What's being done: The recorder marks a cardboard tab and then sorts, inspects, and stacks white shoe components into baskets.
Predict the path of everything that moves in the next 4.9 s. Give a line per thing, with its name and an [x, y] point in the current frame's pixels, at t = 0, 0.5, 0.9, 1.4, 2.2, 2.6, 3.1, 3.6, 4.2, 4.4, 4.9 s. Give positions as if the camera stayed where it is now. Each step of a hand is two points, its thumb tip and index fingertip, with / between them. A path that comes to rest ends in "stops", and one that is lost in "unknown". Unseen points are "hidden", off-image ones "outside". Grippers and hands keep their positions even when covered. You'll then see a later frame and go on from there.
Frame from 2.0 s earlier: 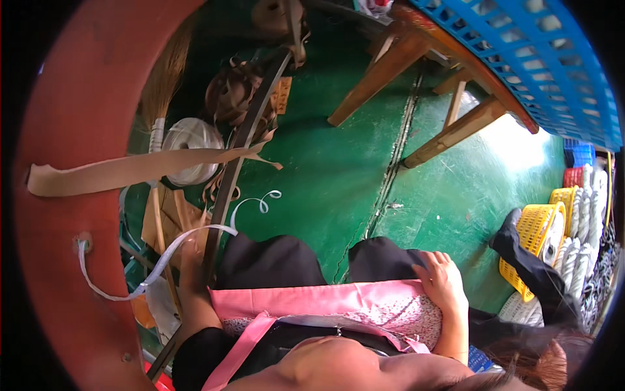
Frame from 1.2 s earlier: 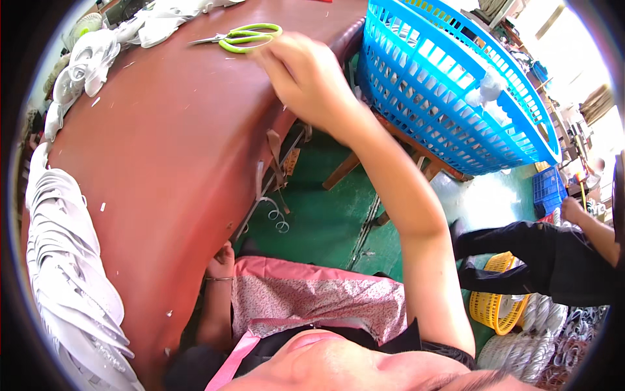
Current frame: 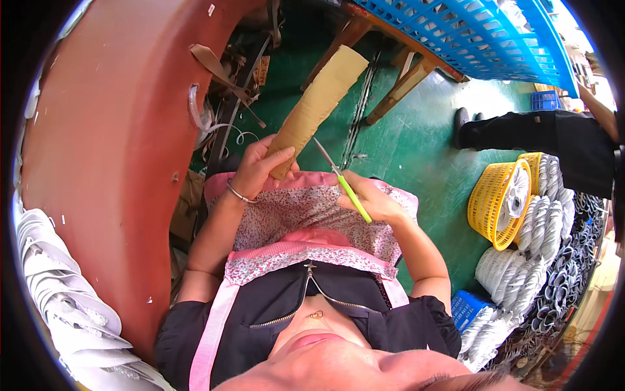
green-handled scissors: [347, 186] [335, 183] [335, 185] [334, 197] [351, 172] [328, 150] outside outside stops
long cardboard strip: [318, 106] [326, 121] [329, 129] [314, 147] [193, 189] hidden hidden hidden hidden hidden hidden
small cardboard tab: hidden hidden hidden [292, 175] hidden hidden [264, 166] [300, 164] [361, 218] [310, 199] [185, 150]
left hand: [290, 148]/[296, 142] [294, 157]/[300, 153] [300, 163]/[304, 158] [305, 180]/[303, 144] [194, 197]/[189, 187] [169, 223]/[166, 210] [275, 168]/[267, 158] [303, 163]/[302, 158] [363, 227]/[350, 215] [415, 250]/[402, 242] [297, 224]/[262, 198]
right hand: [335, 200]/[339, 184] [325, 205]/[332, 186] [325, 197]/[340, 189] [328, 209]/[333, 203] [340, 185]/[348, 188] [329, 170]/[331, 150] outside [370, 215]/[375, 206] [370, 239]/[374, 230] [385, 244]/[384, 238] [429, 71]/[419, 67]

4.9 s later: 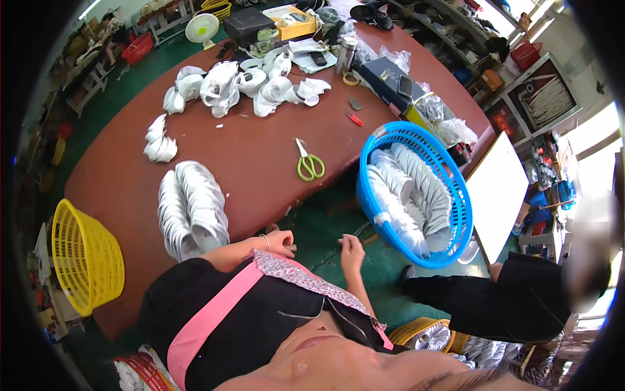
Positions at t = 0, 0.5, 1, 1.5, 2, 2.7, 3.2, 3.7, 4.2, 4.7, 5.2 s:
green-handled scissors: [308, 162] [309, 167] [324, 131] stops
small cardboard tab: [275, 215] [255, 176] [253, 184] [251, 193] [254, 185] [260, 150] [267, 170] [294, 167] [294, 162] [292, 157] [288, 158]
black marker pen: hidden hidden hidden [292, 71] [310, 92] [300, 149] [342, 143] [311, 167] [296, 179] [316, 178] [307, 181]
black marker cap: hidden hidden hidden hidden [299, 90] [285, 156] [257, 167] [275, 168] hidden hidden hidden
left hand: [291, 255]/[286, 244] [258, 168]/[259, 173] [251, 172]/[254, 181] [246, 179]/[250, 190] [252, 170]/[253, 181] [282, 158]/[281, 160] [264, 170]/[255, 167] [289, 170]/[277, 175] [262, 176]/[266, 181] [286, 168]/[285, 153] [282, 168]/[280, 152]
right hand: [344, 238]/[344, 236] [309, 177]/[321, 172] [322, 118]/[328, 115] [291, 71]/[294, 70] [328, 93]/[324, 94] [288, 141]/[290, 151] [333, 131]/[330, 134] [294, 166]/[299, 159] [298, 180]/[291, 173] [306, 173]/[318, 163] [300, 173]/[308, 166]

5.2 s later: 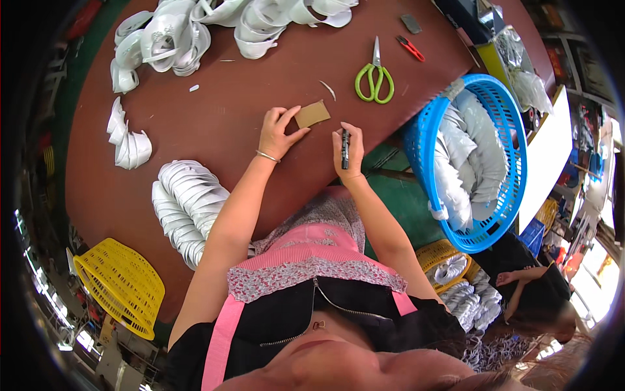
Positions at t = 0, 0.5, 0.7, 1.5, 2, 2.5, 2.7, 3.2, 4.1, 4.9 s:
small cardboard tab: [312, 114] [312, 116] [312, 116] [312, 116] [312, 116] [313, 116] [312, 116] [311, 116] [312, 117] [299, 95]
black marker pen: [346, 149] [326, 144] [331, 145] [332, 150] [347, 143] [329, 126] [325, 129] [330, 126] [340, 123] [335, 107]
small stack of white shoe components: [262, 27] [265, 18] [268, 22] [223, 29] [253, 46] stops
left hand: [306, 128]/[299, 106] [252, 19]/[237, 12] [250, 33]/[238, 20] [216, 45]/[210, 38] [307, 132]/[294, 109] [307, 130]/[297, 112] [305, 130]/[297, 112] [304, 130]/[296, 112] [306, 131]/[296, 112] [244, 100]/[278, 96]
right hand: [333, 134]/[344, 124] [320, 136]/[328, 123] [325, 136]/[334, 124] [328, 140]/[335, 127] [333, 131]/[343, 124] [311, 116]/[318, 120] [311, 116]/[317, 120] [316, 112]/[321, 118] [324, 110]/[330, 116] [316, 98]/[324, 98]

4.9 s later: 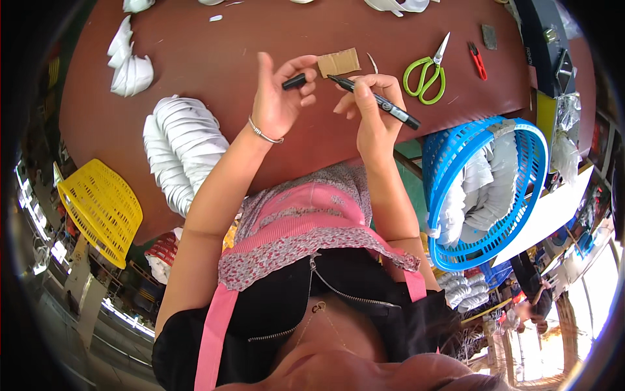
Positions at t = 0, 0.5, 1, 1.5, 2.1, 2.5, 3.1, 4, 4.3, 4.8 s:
small cardboard tab: [339, 63] [339, 63] [339, 63] [339, 63] [339, 63] [334, 59] [364, 133] [336, 308] [326, 321] [319, 334]
black marker pen: [376, 101] [363, 135] [339, 134] outside hidden hidden hidden hidden hidden hidden
black marker cap: [294, 82] [289, 102] [311, 112] outside hidden hidden hidden hidden hidden hidden
left hand: [268, 53]/[312, 58] [259, 58]/[284, 97] [286, 65]/[307, 98] [261, 81]/[266, 81] [295, 118]/[286, 104] [316, 93]/[308, 56] [342, 123]/[346, 132] [354, 294]/[341, 289] [363, 244]/[365, 240] [363, 292]/[364, 289]
right hand: [359, 83]/[367, 86] [375, 104]/[361, 126] [338, 110]/[333, 119] outside outside [344, 90]/[353, 51] [356, 194]/[370, 184] [328, 308]/[334, 315] [321, 311]/[323, 316] [318, 327]/[315, 328]

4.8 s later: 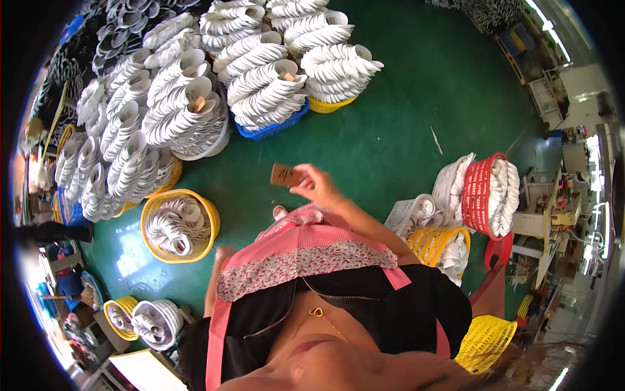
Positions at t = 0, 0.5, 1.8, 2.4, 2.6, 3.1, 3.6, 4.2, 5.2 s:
small cardboard tab: [286, 176] [364, 73] [357, 82] [356, 78] [356, 86] [356, 89] [359, 79] [364, 81] hidden
left hand: [221, 218]/[222, 222] [233, 184]/[231, 185] [279, 140]/[278, 143] [288, 137]/[287, 138] [298, 141]/[296, 143] [335, 83]/[341, 101] [338, 81]/[342, 92] [329, 85]/[341, 95] [344, 196]/[344, 200]
right hand: [293, 192]/[296, 170] [367, 83]/[372, 73] [363, 85]/[356, 79] [360, 75]/[362, 73] [358, 83]/[360, 85] [356, 88]/[359, 90] [358, 78]/[361, 77] [332, 49]/[327, 37] [315, 52]/[306, 40]

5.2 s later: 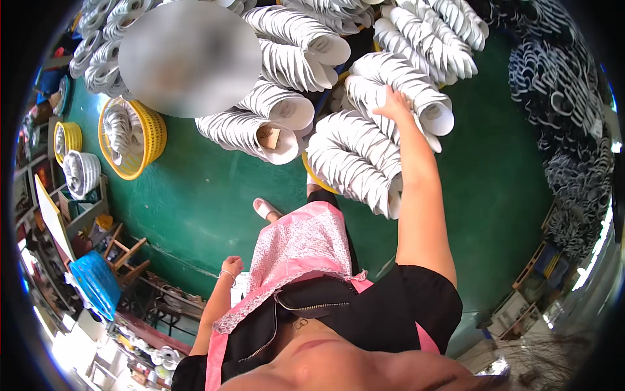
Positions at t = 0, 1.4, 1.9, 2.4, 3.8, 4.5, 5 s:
left hand: [239, 258]/[239, 257] [244, 250]/[243, 246] [198, 277]/[199, 275] [206, 298]/[208, 296] [179, 291]/[179, 287] [214, 356]/[223, 352] [248, 387]/[254, 386]
right hand: [375, 114]/[388, 88] [284, 193]/[279, 187] [199, 180]/[202, 177] [130, 202]/[130, 197] [182, 351]/[180, 348] [165, 348]/[164, 346] [164, 347]/[165, 347]

